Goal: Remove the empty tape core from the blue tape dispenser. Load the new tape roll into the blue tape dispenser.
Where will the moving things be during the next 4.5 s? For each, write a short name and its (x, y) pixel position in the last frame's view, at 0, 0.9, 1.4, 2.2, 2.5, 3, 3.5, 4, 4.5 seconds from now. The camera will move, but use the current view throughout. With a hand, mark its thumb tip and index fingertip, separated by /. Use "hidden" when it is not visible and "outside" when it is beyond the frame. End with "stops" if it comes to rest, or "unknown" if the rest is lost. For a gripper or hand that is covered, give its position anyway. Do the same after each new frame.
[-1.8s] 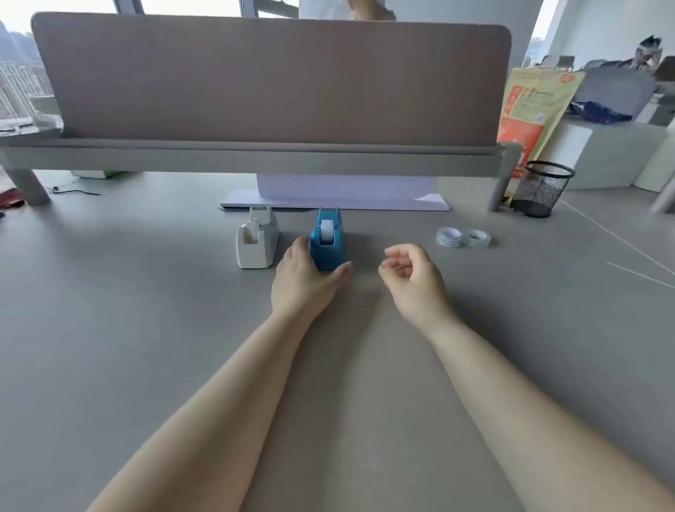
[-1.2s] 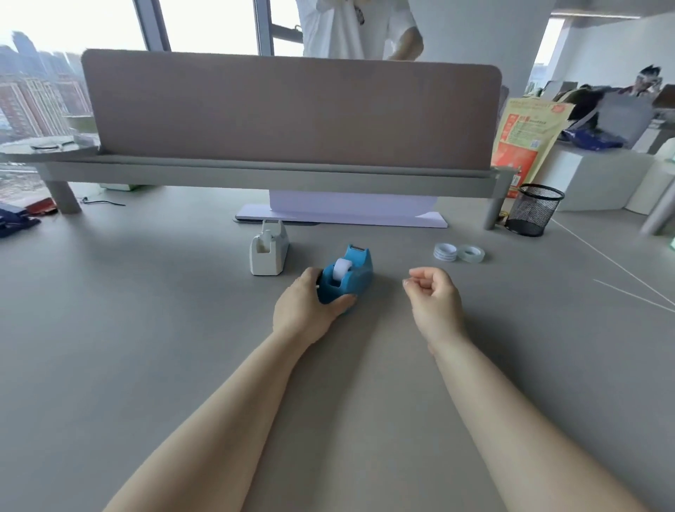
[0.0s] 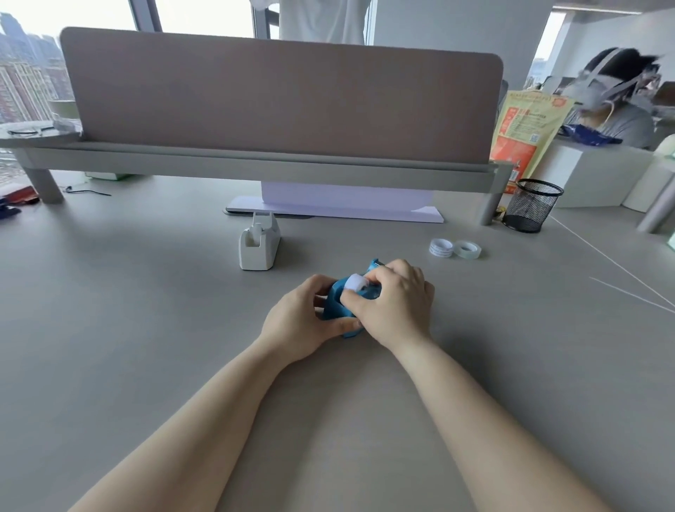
blue tape dispenser: (343, 302) (357, 293) (364, 280) stops
empty pale lilac tape core: (355, 283) (398, 289) (405, 300) (393, 301) (395, 302) (392, 303) (382, 324) (378, 323) (371, 316)
small white spindle hub: hidden hidden hidden hidden hidden (399, 291) (399, 305) (399, 311) (401, 316)
left hand: (362, 324)/(343, 292) (345, 306)/(334, 267) (412, 317)/(400, 283) (401, 309)/(386, 290) (403, 310)/(391, 292) (390, 304)/(387, 281) (372, 319)/(390, 303) (366, 313)/(383, 295) (363, 308)/(371, 288)
right hand: (347, 289)/(362, 287) (386, 295)/(392, 285) (396, 299)/(395, 294) (400, 299)/(387, 306) (399, 301)/(387, 304) (394, 305)/(385, 309) (401, 297)/(389, 299) (399, 313)/(395, 298) (387, 314)/(387, 307)

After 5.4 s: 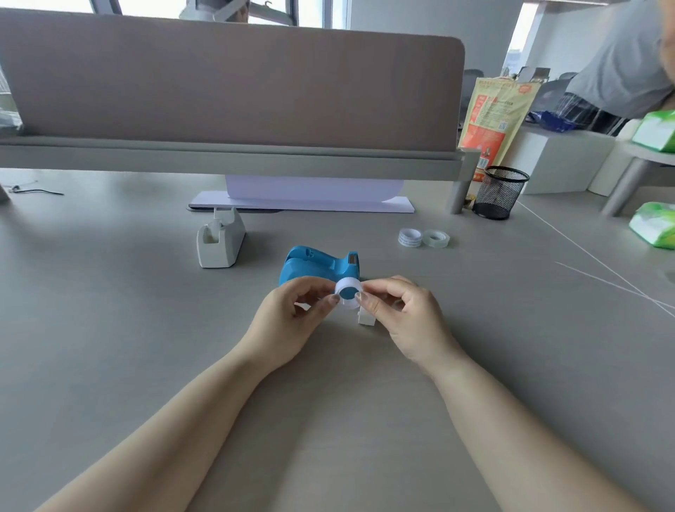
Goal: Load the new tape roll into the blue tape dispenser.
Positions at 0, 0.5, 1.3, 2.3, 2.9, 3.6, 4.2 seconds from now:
empty pale lilac tape core: (349, 291) (338, 310) stops
small white spindle hub: (366, 317) (366, 312) (354, 299) (360, 255) (322, 278) (338, 276) hidden
new clear tape roll with printed core: (410, 238) (410, 238) (410, 238) (407, 242) (374, 271) (353, 276) (349, 280)
left hand: (334, 294)/(340, 290) (323, 301)/(322, 307) (347, 307)/(348, 293) (349, 265)/(353, 251) (313, 282)/(319, 269) (327, 285)/(335, 268) (333, 287)/(344, 270)
right hand: (358, 294)/(354, 287) (363, 323)/(358, 309) (354, 311)/(361, 280) (411, 249)/(411, 243) (374, 275)/(373, 271) (357, 284)/(357, 267) (349, 290)/(354, 267)

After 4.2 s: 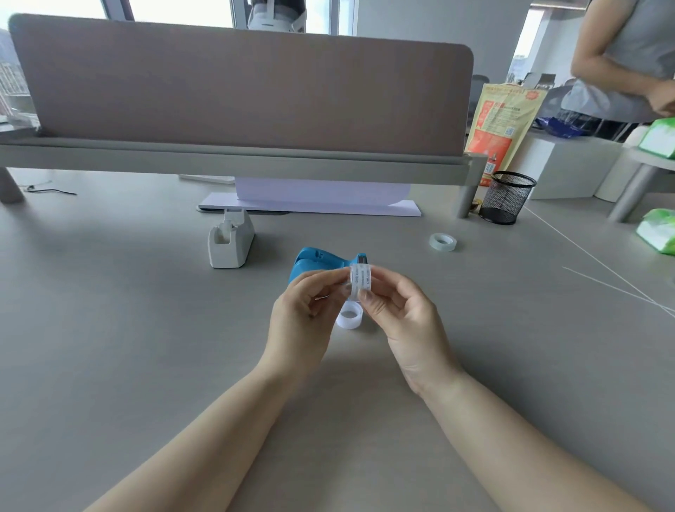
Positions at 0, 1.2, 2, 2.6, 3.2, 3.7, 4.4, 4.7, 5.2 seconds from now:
blue tape dispenser: (323, 264) (323, 264) (323, 264) (321, 276) (319, 277) (318, 277) (317, 276) (322, 275) (328, 276)
small white spindle hub: hidden (339, 269) (321, 251) hidden hidden hidden hidden hidden hidden
new clear tape roll with printed core: (361, 281) (335, 268) (317, 243) (311, 252) (310, 254) (311, 254) (312, 255) (315, 252) (320, 253)
left hand: (343, 288)/(355, 271) (333, 273)/(331, 263) (316, 251)/(314, 239) (315, 284)/(311, 248) (316, 284)/(309, 249) (315, 285)/(307, 249) (316, 286)/(308, 250) (318, 286)/(308, 247) (309, 269)/(307, 253)
right hand: (360, 291)/(364, 268) (353, 293)/(358, 264) (333, 244)/(331, 232) (326, 252)/(322, 243) (327, 256)/(321, 251) (332, 258)/(328, 254) (327, 257)/(320, 253) (332, 253)/(322, 241) (344, 246)/(338, 248)

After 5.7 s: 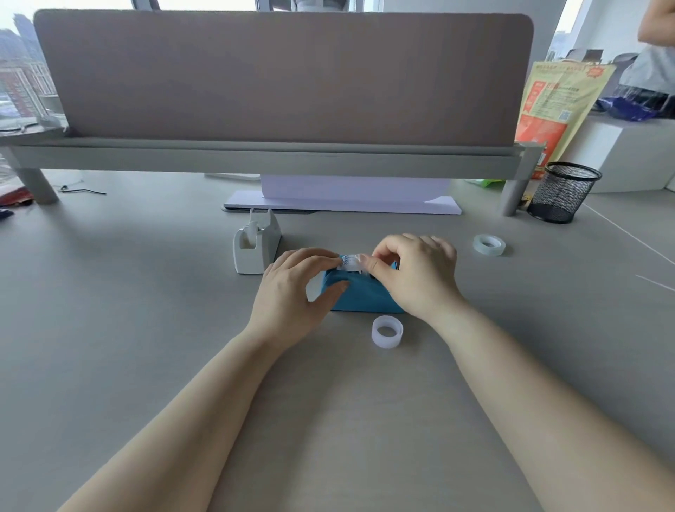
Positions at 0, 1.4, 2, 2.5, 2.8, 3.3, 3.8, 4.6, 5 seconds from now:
left hand: (345, 280)/(339, 264) (345, 280)/(339, 263) (355, 262)/(351, 259) (356, 260)/(352, 259) (358, 263)/(349, 260) (357, 271)/(349, 248) stops
right hand: (357, 250)/(377, 263) (380, 257)/(373, 259) (383, 249)/(369, 252) (376, 222)/(377, 262) (361, 237)/(372, 257) (389, 239)/(396, 257) (409, 250)/(410, 266) (427, 263)/(429, 277) (418, 273)/(431, 288)

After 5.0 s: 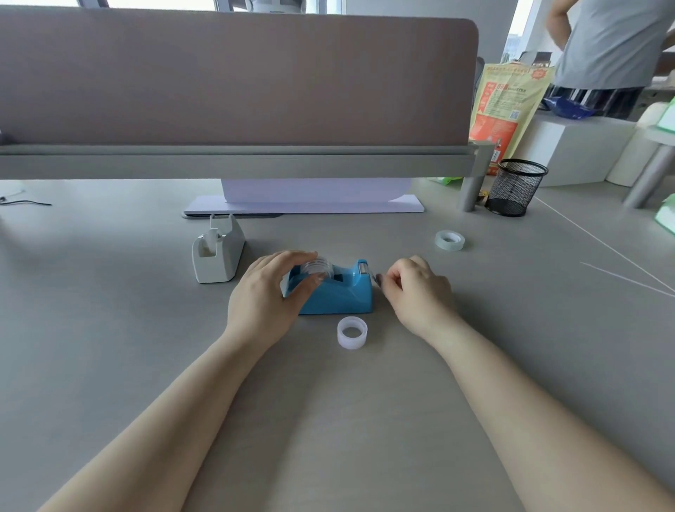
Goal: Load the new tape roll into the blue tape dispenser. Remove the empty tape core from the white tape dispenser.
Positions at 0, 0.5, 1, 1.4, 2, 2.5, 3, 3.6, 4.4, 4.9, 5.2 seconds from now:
blue tape dispenser: (334, 291) (333, 291) (327, 287) (312, 260) (308, 245) stops
empty pale lilac tape core: (352, 333) (352, 333) (352, 333) (352, 333) (352, 333) (352, 333) (352, 333) (351, 331) (417, 305) (422, 309) (422, 309)
new clear tape roll with printed core: (317, 268) (318, 268) (315, 267) (304, 253) (308, 234) stops
white tape dispenser: (217, 252) (217, 252) (217, 252) (217, 252) (217, 252) (217, 244) (218, 271) (279, 301) (330, 322) (312, 325) (313, 326)
translucent white tape core ring: hidden hidden hidden hidden hidden hidden (205, 264) (265, 293) (310, 303) (307, 302) (306, 298)
left hand: (318, 272)/(314, 254) (317, 274)/(312, 251) (307, 300)/(294, 260) (324, 281)/(281, 258) (329, 256)/(273, 236) (234, 252)/(189, 249) (230, 280)/(199, 279) (284, 326)/(255, 299) (310, 336)/(288, 279) (307, 331)/(286, 288) (305, 330)/(293, 292)
right hand: (381, 272)/(393, 286) (380, 288)/(384, 285) (377, 287)/(365, 283) (367, 278)/(361, 275) (371, 273)/(366, 273) (374, 276)/(369, 277) (388, 280)/(381, 279) (345, 345)/(363, 312) (412, 290)/(424, 274) (316, 306)/(322, 286) (313, 297)/(315, 292)

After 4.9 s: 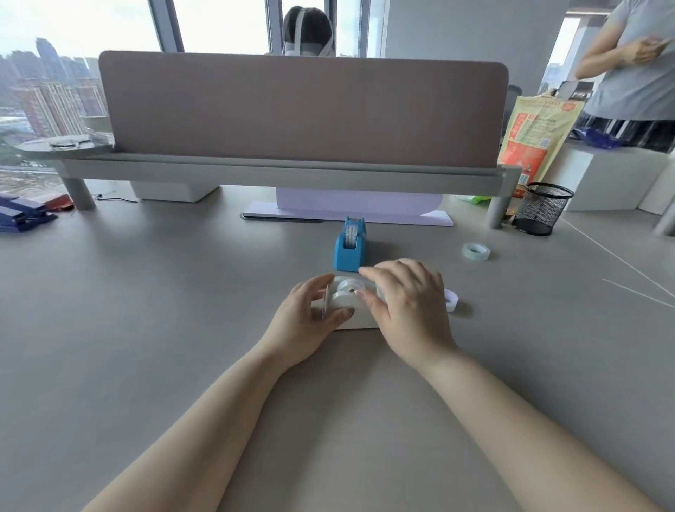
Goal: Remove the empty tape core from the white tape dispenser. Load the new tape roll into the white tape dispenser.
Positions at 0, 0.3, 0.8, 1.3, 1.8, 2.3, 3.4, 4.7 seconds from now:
translucent white tape core ring: (350, 287) (348, 286) (330, 279) (370, 276) (351, 277) (354, 281) (454, 348) (466, 346)
small cream-white spindle hub: hidden hidden (331, 280) (372, 277) (351, 279) (354, 282) (488, 289) (474, 278)
left hand: (350, 310)/(334, 275) (349, 309)/(340, 278) (355, 309)/(350, 291) (355, 297)/(342, 268) (351, 277)/(354, 267) (351, 280)/(352, 272) (447, 334)/(441, 331) (471, 287)/(471, 277)
right hand: (361, 286)/(366, 272) (357, 282)/(358, 279) (344, 270)/(348, 271) (382, 266)/(382, 266) (361, 268)/(357, 269) (356, 284)/(351, 264) (484, 292)/(486, 289) (490, 283)/(486, 272)

